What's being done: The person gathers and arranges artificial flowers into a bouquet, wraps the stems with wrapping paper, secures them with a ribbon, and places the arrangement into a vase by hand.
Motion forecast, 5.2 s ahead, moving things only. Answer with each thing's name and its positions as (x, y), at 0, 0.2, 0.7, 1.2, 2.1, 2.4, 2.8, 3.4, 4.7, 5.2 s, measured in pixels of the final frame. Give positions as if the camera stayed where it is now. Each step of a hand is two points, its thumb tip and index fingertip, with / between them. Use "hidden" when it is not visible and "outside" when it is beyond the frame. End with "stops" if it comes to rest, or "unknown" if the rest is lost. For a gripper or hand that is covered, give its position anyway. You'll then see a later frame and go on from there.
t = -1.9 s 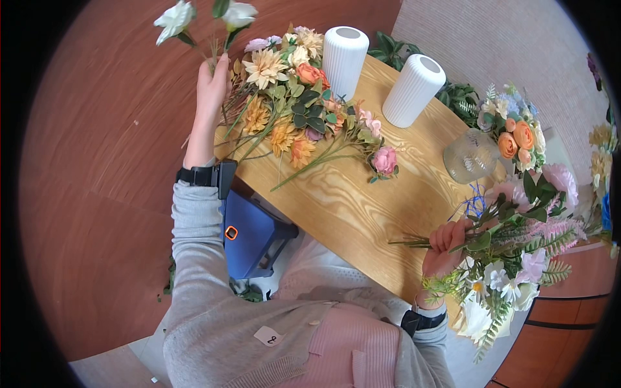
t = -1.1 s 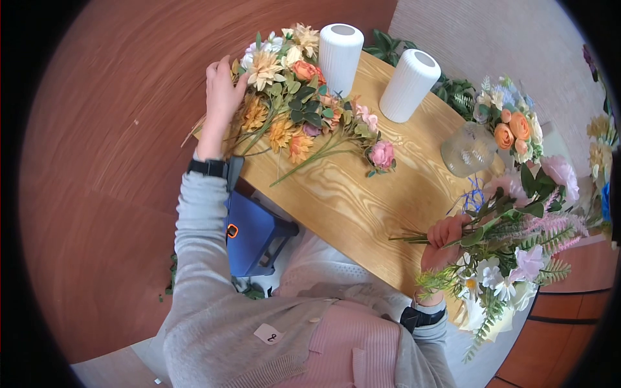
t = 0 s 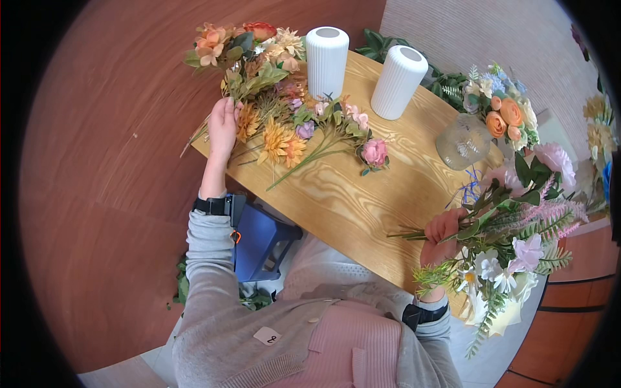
mixed pink and white flower bouquet: (507, 228) (507, 226) (506, 226) (506, 226) (506, 226) (507, 227) (507, 226) (507, 227) (508, 237) (474, 219)
orange rose and hydrangea bunch: (238, 63) (233, 61) (232, 64) (212, 57) (208, 53) (216, 30) (211, 8) (244, 57) stops
purple rose bunch: (289, 92) (289, 92) (289, 92) (289, 92) (289, 92) (289, 92) (289, 92) (289, 92) (298, 70) (343, 130)
left hand: (230, 100)/(238, 102) (225, 97)/(229, 98) (227, 92)/(218, 88) (218, 87)/(211, 82) (216, 73)/(224, 72) (222, 59)/(233, 61) (219, 37)/(229, 43) (241, 87)/(238, 83) (275, 111)/(288, 112) (361, 184)/(360, 165)
right hand: (452, 209)/(452, 221) (451, 210)/(453, 221) (452, 210)/(453, 219) (453, 208)/(454, 219) (453, 207)/(454, 217) (454, 208)/(453, 217) (454, 208)/(453, 221) (455, 209)/(454, 219) (457, 226)/(461, 215) (423, 219)/(423, 213)

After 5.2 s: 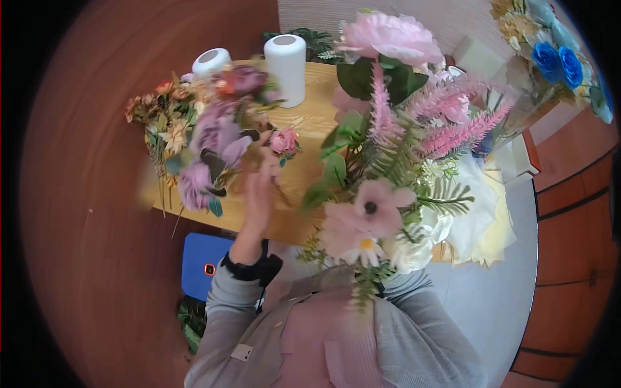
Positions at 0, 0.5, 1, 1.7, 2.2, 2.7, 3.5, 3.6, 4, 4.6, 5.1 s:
mixed pink and white flower bouquet: (393, 160) (367, 158) (395, 184) (412, 195) (424, 204) (424, 190) (389, 177) (389, 175) (371, 181) (351, 189) (326, 184)
purple rose bunch: (223, 136) (290, 177) (291, 203) (319, 211) (332, 204) (312, 211) (303, 166) (322, 159) (313, 175) (297, 194) (260, 238)
left hand: (275, 174)/(269, 158) (295, 209)/(294, 191) (250, 235)/(271, 214) (319, 217)/(322, 190) (316, 207)/(320, 187) (305, 191)/(305, 181) (316, 200)/(319, 184) (311, 201)/(315, 188) (300, 187)/(305, 170) (270, 212)/(288, 198) (288, 222)/(302, 191)
right hand: (337, 181)/(337, 176) (319, 189)/(317, 181) (326, 201)/(322, 192) (340, 208)/(334, 197) (349, 211)/(342, 200) (355, 207)/(348, 196) (378, 170)/(365, 163) (345, 200)/(331, 194) (345, 216)/(332, 208) (334, 220)/(323, 210) (340, 197)/(333, 186)

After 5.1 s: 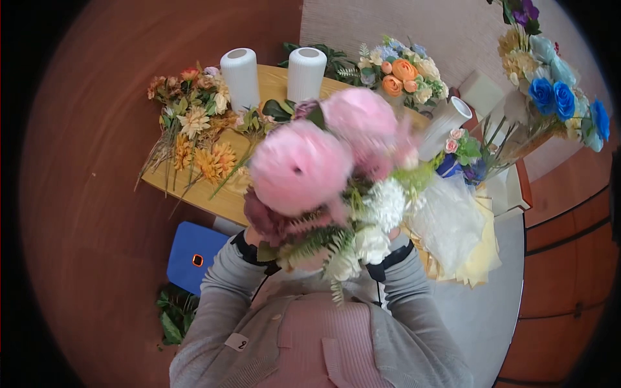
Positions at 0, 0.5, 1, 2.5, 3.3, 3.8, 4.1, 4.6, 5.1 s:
mixed pink and white flower bouquet: (330, 184) (335, 137) (332, 119) (289, 135) (290, 142) (303, 148) (302, 148) (280, 152) (275, 153)
purple rose bunch: (270, 215) (297, 161) (322, 135) (302, 119) (305, 119) (310, 132) (309, 132) (285, 135) (275, 135)
translucent white wrapping sheet: (450, 223) (450, 223) (450, 223) (450, 223) (450, 223) (450, 223) (450, 223) (452, 217) (502, 227)
left hand: (295, 208)/(310, 184) (332, 195)/(332, 174) (344, 179)/(347, 174) (328, 167)/(334, 170) (332, 170)/(335, 165) (340, 175)/(340, 180) (338, 173)/(342, 181) (316, 172)/(321, 178) (305, 170)/(312, 176)
right hand: (340, 201)/(334, 190) (339, 196)/(337, 184) (338, 197)/(334, 188) (341, 189)/(333, 204) (342, 200)/(350, 206) (349, 214)/(352, 215) (384, 209)/(380, 200) (452, 193)/(453, 189) (512, 213)/(516, 202)

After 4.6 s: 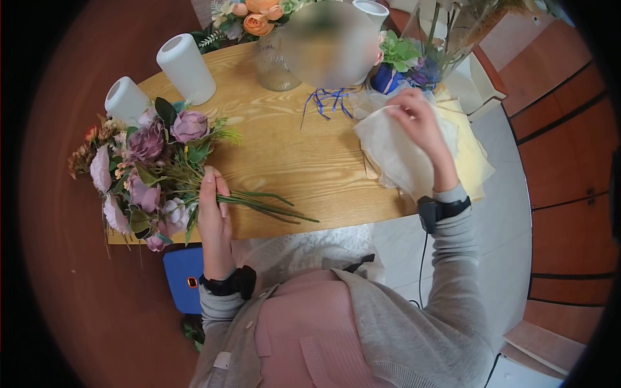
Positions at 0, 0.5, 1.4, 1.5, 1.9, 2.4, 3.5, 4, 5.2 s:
mixed pink and white flower bouquet: (160, 175) (157, 178) (151, 189) (151, 190) (180, 166) (260, 126) (296, 92) (270, 114) (244, 146)
purple rose bunch: (155, 155) (148, 161) (138, 173) (138, 174) (170, 144) (260, 126) (327, 98) (291, 117) (250, 130)
pink peony sprig: (189, 146) (189, 146) (189, 146) (189, 146) (189, 146) (189, 146) (132, 120) (146, 151) (162, 149)
translucent white wrapping sheet: (400, 145) (478, 138) (293, 168) (295, 170) (299, 178) (307, 177) (307, 177) (307, 177) (312, 154)
left hand: (205, 171)/(216, 173) (195, 175)/(207, 175) (181, 181)/(190, 180) (180, 181)/(188, 180) (219, 162)/(231, 166) (304, 139)/(309, 153) (154, 162)/(146, 152) (156, 179)/(149, 169) (282, 153)/(278, 150)
right hand: (394, 112)/(392, 108) (486, 115)/(487, 99) (292, 179)/(285, 162) (303, 179)/(298, 159) (320, 184)/(311, 161) (313, 170)/(311, 158) (321, 152)/(317, 149) (309, 157)/(311, 158) (295, 172)/(293, 171)

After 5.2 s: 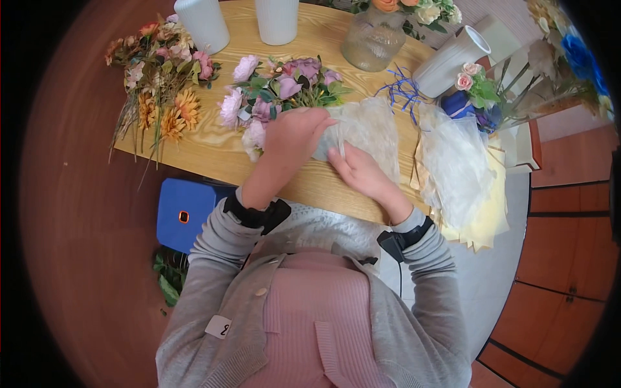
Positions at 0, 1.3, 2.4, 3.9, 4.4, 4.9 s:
mixed pink and white flower bouquet: (281, 97) (268, 110) (245, 96) (237, 76) (238, 82) (244, 83)
purple rose bunch: (296, 80) (276, 94) (252, 80) (250, 68) (253, 61) (256, 63)
translucent white wrapping sheet: (361, 136) (346, 143) (309, 149) (312, 155) (305, 161) (311, 164)
left hand: (326, 123)/(321, 117) (310, 125)/(308, 120) (295, 116)/(301, 100) (302, 115)/(307, 119) (296, 121)/(303, 101) (267, 149)/(278, 133)
right hand: (332, 153)/(331, 149) (345, 169)/(348, 180) (309, 189)/(309, 188) (296, 138)/(311, 96) (297, 136)/(313, 112) (302, 140)/(324, 129)

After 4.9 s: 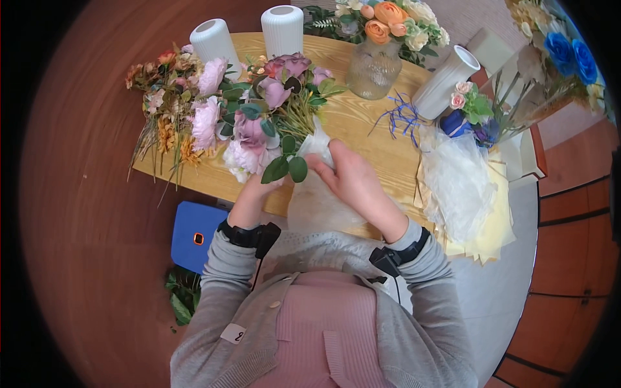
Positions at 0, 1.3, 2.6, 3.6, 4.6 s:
mixed pink and white flower bouquet: (262, 114) (244, 101) (240, 109) (276, 88) (268, 85)
purple rose bunch: (272, 97) (255, 83) (251, 89) (278, 71) (274, 75)
translucent white wrapping sheet: (320, 189) (309, 144) (304, 170) (318, 125) (318, 151)
left hand: (284, 173)/(292, 159) (298, 132)/(302, 128) (282, 129)/(298, 139) (325, 162)/(315, 143) (313, 136)/(308, 124)
right hand: (314, 165)/(332, 154) (302, 171)/(310, 146) (319, 166)/(327, 144) (325, 146)/(335, 149) (324, 161)/(322, 154)

